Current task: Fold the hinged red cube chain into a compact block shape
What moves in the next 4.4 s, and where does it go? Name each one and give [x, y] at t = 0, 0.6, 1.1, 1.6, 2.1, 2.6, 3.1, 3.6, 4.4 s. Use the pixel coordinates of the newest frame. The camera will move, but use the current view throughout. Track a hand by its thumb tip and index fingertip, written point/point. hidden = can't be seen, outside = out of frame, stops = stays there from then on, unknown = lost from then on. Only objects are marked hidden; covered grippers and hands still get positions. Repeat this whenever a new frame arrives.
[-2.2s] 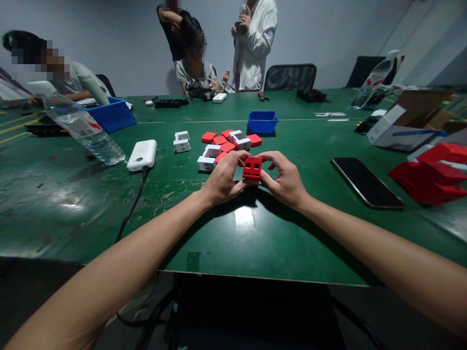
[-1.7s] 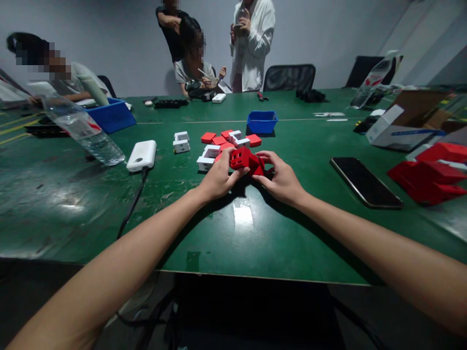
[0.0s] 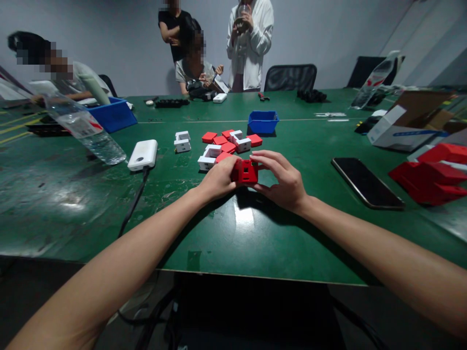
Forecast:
red plastic U-shaped block: [247, 172] [248, 170] [248, 171] [249, 168] [245, 169] [248, 166] [248, 163] [250, 161] [257, 166]
left hand: [247, 184]/[244, 167] [253, 186]/[250, 166] [255, 187]/[252, 166] [248, 176]/[250, 153] [240, 168]/[242, 154] [247, 170]/[241, 155] [247, 173]/[239, 165] [250, 172]/[238, 167] [256, 185]/[249, 163]
right hand: [248, 185]/[248, 160] [247, 184]/[250, 159] [247, 185]/[251, 159] [250, 178]/[250, 147] [246, 192]/[243, 157] [261, 157]/[263, 153] [256, 167]/[262, 152] [257, 163]/[260, 154] [258, 162]/[258, 159]

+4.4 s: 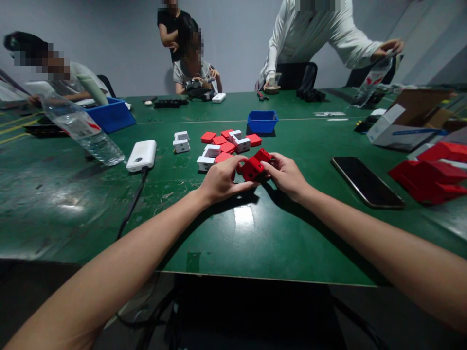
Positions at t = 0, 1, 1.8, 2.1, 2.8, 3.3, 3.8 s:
red plastic U-shaped block: [257, 166] [255, 174] [256, 175] [255, 169] [249, 168] stops
left hand: [255, 185]/[248, 163] [260, 193]/[252, 171] [253, 192]/[247, 184] [244, 181]/[247, 176] [253, 184]/[246, 166] [254, 189]/[248, 153] [261, 179]/[243, 171]
right hand: [258, 162]/[258, 159] [257, 163]/[263, 159] [263, 156]/[263, 157] [257, 160]/[259, 158] [258, 178]/[253, 162] [254, 182]/[249, 173] [252, 181]/[250, 164]

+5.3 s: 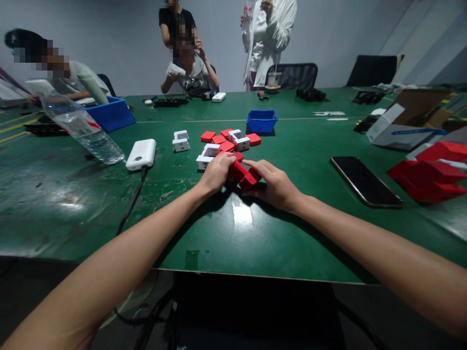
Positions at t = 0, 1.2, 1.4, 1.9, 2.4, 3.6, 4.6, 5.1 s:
red plastic U-shaped block: [243, 172] [237, 167] [237, 169] [237, 171] [243, 166] [257, 161] [254, 170] [247, 173]
left hand: [235, 156]/[237, 164] [236, 151]/[237, 154] [233, 150]/[235, 153] [226, 152]/[233, 153] [242, 159]/[238, 159] [249, 176]/[244, 158] [238, 160]/[238, 166] [242, 171]/[245, 177]
right hand: [244, 192]/[241, 165] [250, 183]/[235, 178] [247, 185]/[241, 172] [247, 187]/[239, 178] [254, 168]/[246, 165] [278, 138]/[261, 161] [251, 168]/[251, 162] [252, 167]/[256, 161]

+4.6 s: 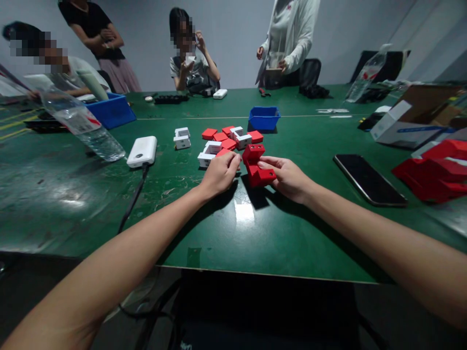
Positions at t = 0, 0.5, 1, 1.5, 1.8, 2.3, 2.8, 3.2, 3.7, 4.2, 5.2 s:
red plastic U-shaped block: [257, 167] [250, 170] [246, 167] [248, 168] [254, 169] [260, 168] [255, 170] [255, 171] [257, 171] [255, 171] [257, 167]
left hand: [241, 158]/[241, 163] [245, 168]/[248, 175] [243, 164]/[252, 166] [247, 162]/[250, 157] [249, 163]/[252, 154] [255, 173]/[253, 151] [251, 168]/[253, 155] [252, 167]/[253, 156] [254, 167]/[255, 158] [253, 166]/[253, 157] [264, 182]/[253, 157]
right hand: [255, 165]/[254, 159] [256, 164]/[259, 158] [250, 178]/[256, 155] [251, 174]/[258, 159] [254, 167]/[255, 159] [258, 168]/[255, 157] [256, 164]/[254, 157] [255, 165]/[252, 161] [254, 166]/[255, 162] [252, 173]/[253, 161] [258, 169]/[267, 159]

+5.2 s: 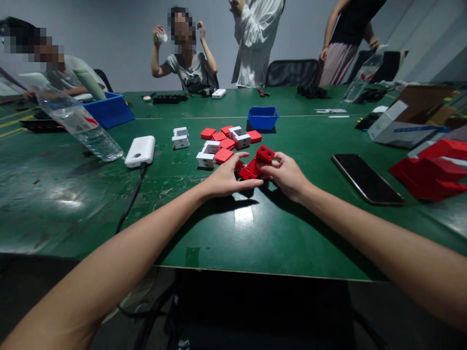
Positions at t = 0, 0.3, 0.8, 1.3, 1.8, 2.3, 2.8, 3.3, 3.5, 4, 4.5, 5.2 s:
red plastic U-shaped block: [255, 166] [254, 165] [247, 160] [246, 159] [246, 158] [248, 158] [252, 161] [260, 169] [256, 162] [248, 156] [251, 163] [257, 166]
left hand: [261, 182]/[251, 157] [256, 179]/[247, 157] [237, 141]/[238, 157] [239, 141]/[240, 159] [235, 138]/[238, 160] [240, 144]/[239, 160] [247, 150]/[245, 160] [259, 161]/[253, 168] [251, 152]/[246, 166] [236, 141]/[239, 159] [254, 159]/[247, 164] [254, 178]/[254, 154]
right hand: [256, 168]/[265, 158] [255, 167]/[264, 150] [252, 163]/[255, 156] [251, 165]/[255, 157] [252, 161]/[253, 157] [254, 161]/[254, 156] [250, 174]/[251, 159] [250, 180]/[250, 159] [248, 175]/[251, 161] [249, 172]/[257, 161] [258, 173]/[259, 158] [257, 177]/[258, 152]

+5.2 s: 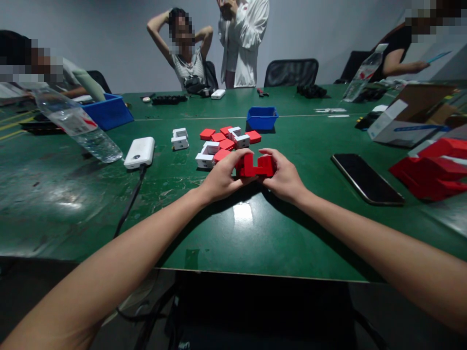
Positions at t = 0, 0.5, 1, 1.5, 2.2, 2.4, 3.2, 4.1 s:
left hand: [254, 179]/[254, 155] [261, 195]/[259, 164] [255, 185]/[262, 163] [243, 173]/[247, 158] [256, 185]/[250, 155] [256, 184]/[249, 156] [257, 180]/[246, 161] [257, 190]/[252, 168]
right hand: [257, 178]/[257, 153] [260, 175]/[261, 156] [258, 173]/[263, 155] [256, 168]/[261, 148] [255, 169]/[259, 150] [257, 167]/[261, 148] [260, 166]/[265, 144] [254, 172]/[258, 150]

